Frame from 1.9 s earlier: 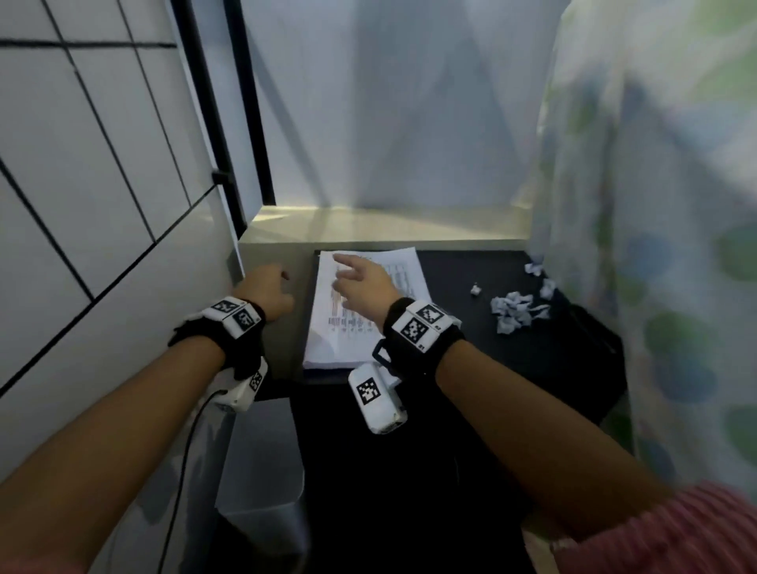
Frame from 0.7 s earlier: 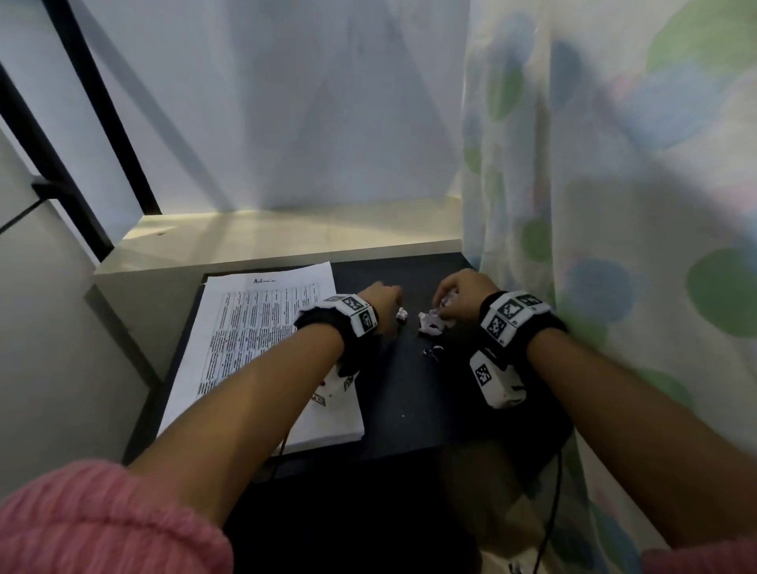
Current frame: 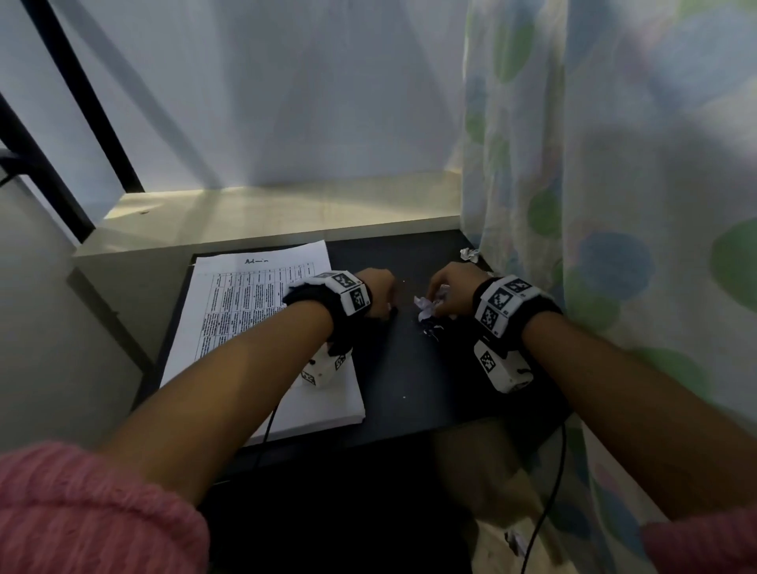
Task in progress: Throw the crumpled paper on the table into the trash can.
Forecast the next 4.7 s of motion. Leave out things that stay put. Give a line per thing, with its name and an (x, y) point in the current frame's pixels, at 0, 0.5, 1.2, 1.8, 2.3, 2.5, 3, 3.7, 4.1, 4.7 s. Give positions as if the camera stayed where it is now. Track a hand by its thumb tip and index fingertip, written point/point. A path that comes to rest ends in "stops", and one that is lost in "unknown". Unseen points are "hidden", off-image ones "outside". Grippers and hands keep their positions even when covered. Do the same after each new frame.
bunch of crumpled white paper: (427, 308) (421, 331) (422, 339) (451, 300) (446, 296) (448, 290) (451, 299) (452, 312) (455, 317) (87, 460)
small crumpled paper ball: hidden hidden hidden hidden hidden (404, 319) (413, 334) hidden hidden hidden
left hand: (390, 314)/(389, 302) (408, 330)/(411, 314) (416, 344)/(411, 326) (375, 292)/(378, 284) (409, 323)/(403, 310) (403, 305)/(397, 294) (414, 347)/(416, 332) (419, 337)/(413, 325) (404, 325)/(395, 327) (74, 402)/(75, 427)
right hand: (431, 313)/(426, 303) (424, 338)/(428, 323) (432, 343)/(426, 329) (445, 300)/(454, 297) (439, 297)/(447, 297) (442, 293)/(449, 293) (441, 295)/(451, 299) (441, 311)/(450, 312) (446, 318)/(454, 316) (158, 412)/(159, 411)

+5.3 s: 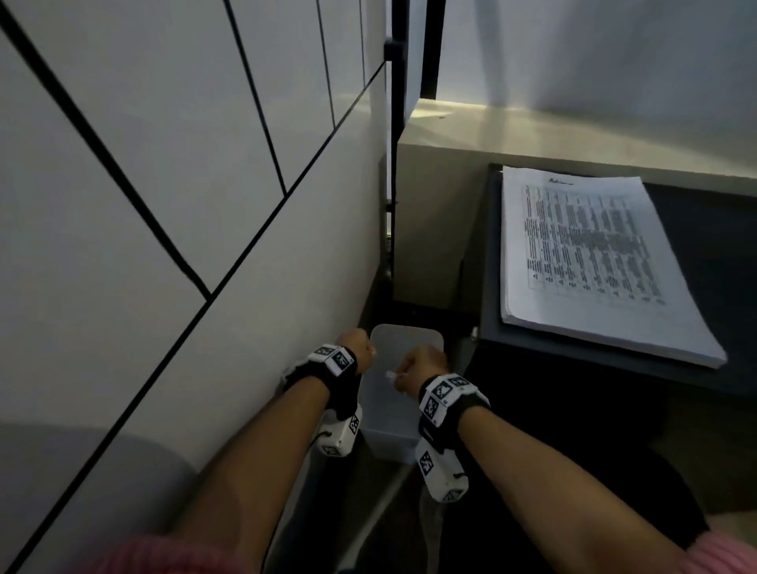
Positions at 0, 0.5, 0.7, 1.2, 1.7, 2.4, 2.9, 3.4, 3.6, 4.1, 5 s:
left hand: (369, 351)/(365, 357) (390, 362)/(385, 366) (392, 362)/(387, 366) (382, 357)/(379, 357) (395, 302)/(392, 294) (745, 244)/(737, 227) unknown
right hand: (385, 376)/(399, 385) (401, 373)/(409, 372) (406, 379)/(410, 371) (404, 360)/(400, 361) (408, 313)/(418, 281) outside unknown

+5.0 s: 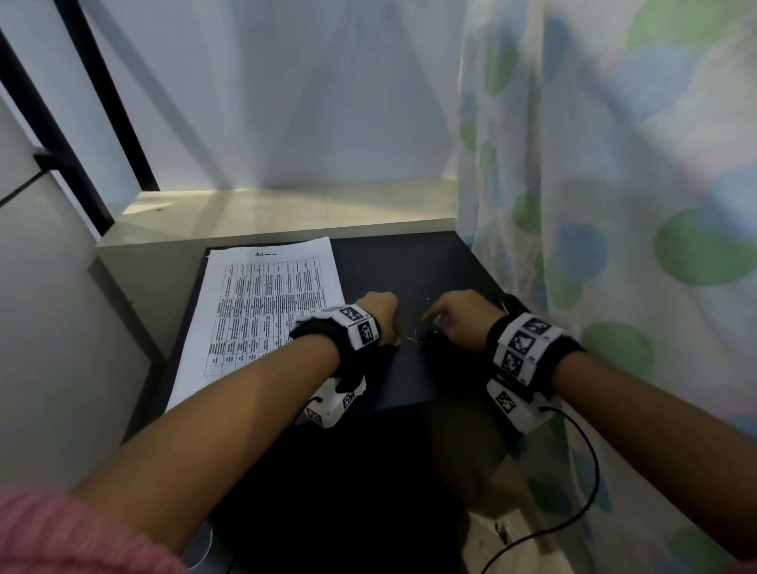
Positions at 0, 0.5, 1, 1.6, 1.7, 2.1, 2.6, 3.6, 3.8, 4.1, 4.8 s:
crumpled white paper scrap: hidden hidden hidden (438, 326) (436, 328) (440, 329) (415, 329) (401, 327) (410, 318) (424, 306) (431, 308)
left hand: (401, 343)/(393, 327) (407, 340)/(406, 322) (402, 346)/(402, 329) (410, 332)/(414, 328) (412, 327)/(413, 325) (424, 324)/(418, 319) (384, 298)/(378, 300) (371, 302)/(362, 303) (370, 304)/(364, 305) (334, 293)/(330, 299) (312, 291)/(308, 303)
right hand: (440, 318)/(423, 320) (432, 326)/(431, 321) (427, 306)/(417, 302) (437, 328)/(432, 325) (434, 331)/(431, 326) (433, 331)/(436, 326) (409, 334)/(405, 330) (403, 329)/(401, 329) (405, 332)/(400, 325) (424, 306)/(412, 308) (408, 332)/(409, 330)

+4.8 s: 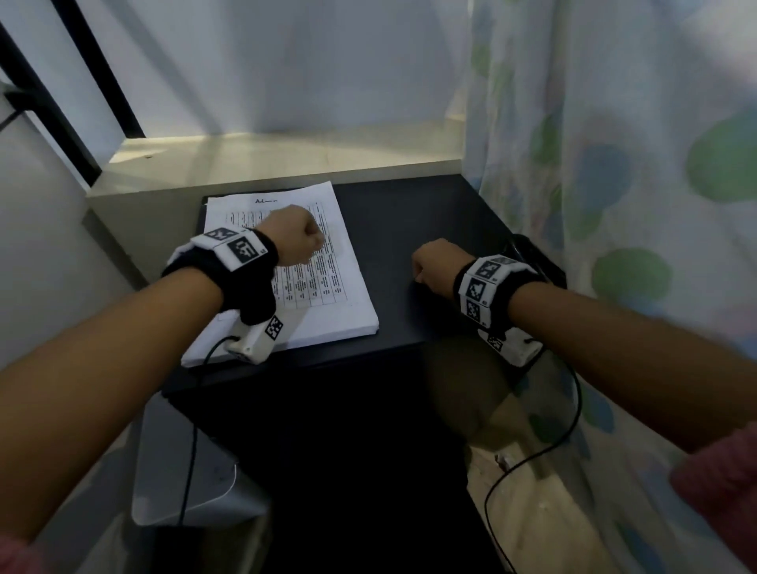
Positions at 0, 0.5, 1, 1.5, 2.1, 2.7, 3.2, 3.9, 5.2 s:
crumpled white paper scrap: (442, 246) (448, 246) hidden hidden hidden hidden (142, 352) hidden hidden
left hand: (319, 233)/(316, 246) (306, 238)/(303, 251) (235, 264)/(238, 275) (259, 263)/(265, 274) (250, 272)/(257, 283) (154, 297)/(155, 310) (104, 408)/(112, 418) (146, 455)/(143, 457) (176, 302)/(178, 269)
right hand: (417, 275)/(418, 273) (436, 246)/(438, 256) (414, 277)/(412, 276) (412, 279)/(411, 274) (405, 280)/(401, 279) (413, 248)/(412, 247) (114, 385)/(112, 384) (171, 438)/(177, 443) (275, 353)/(250, 321)

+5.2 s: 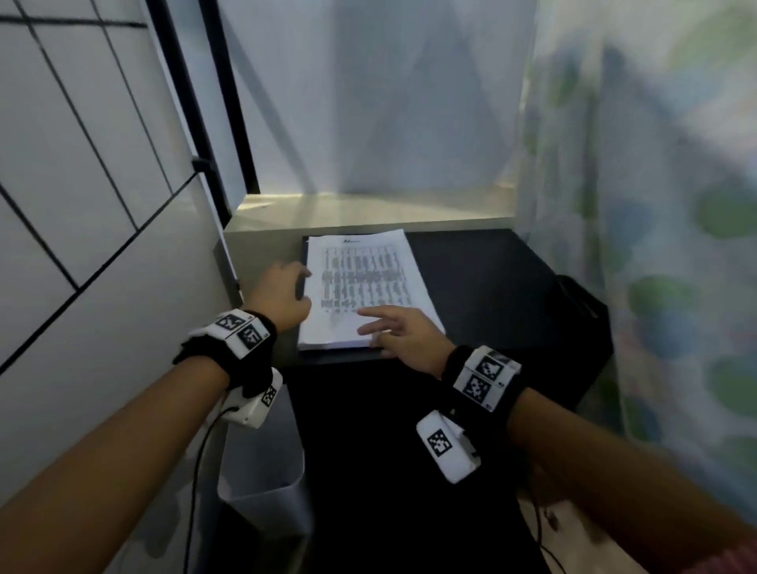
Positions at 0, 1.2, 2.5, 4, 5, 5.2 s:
left hand: (305, 298)/(305, 276) (473, 298)/(467, 297) (476, 312)/(464, 303) (470, 309)/(475, 304) (396, 271)/(393, 269) (334, 295)/(331, 293)
right hand: (374, 338)/(356, 315) (486, 300)/(488, 302) (490, 308)/(488, 308) (490, 307)/(491, 309) (465, 308)/(468, 309) (386, 308)/(390, 311)

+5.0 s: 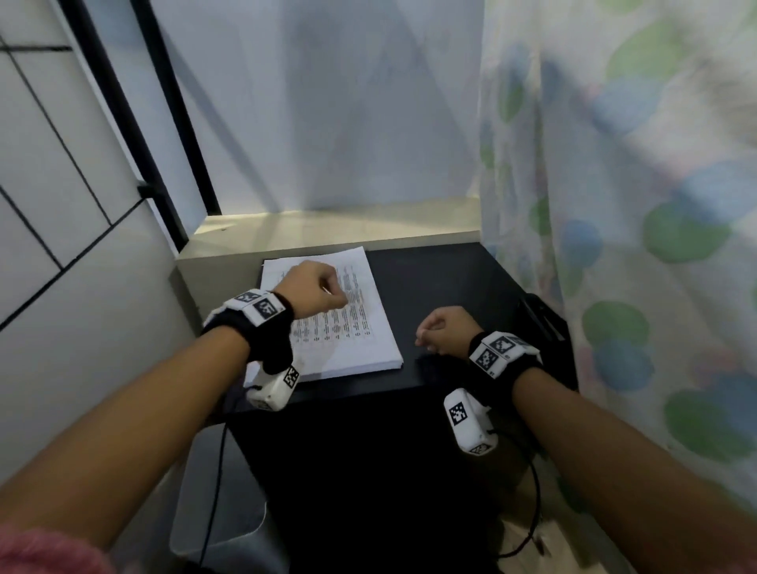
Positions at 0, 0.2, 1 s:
left hand: (344, 301)/(337, 302) (275, 331)/(268, 332) (185, 455)/(185, 464)
right hand: (421, 336)/(423, 338) (331, 344)/(334, 348) (207, 474)/(215, 476)

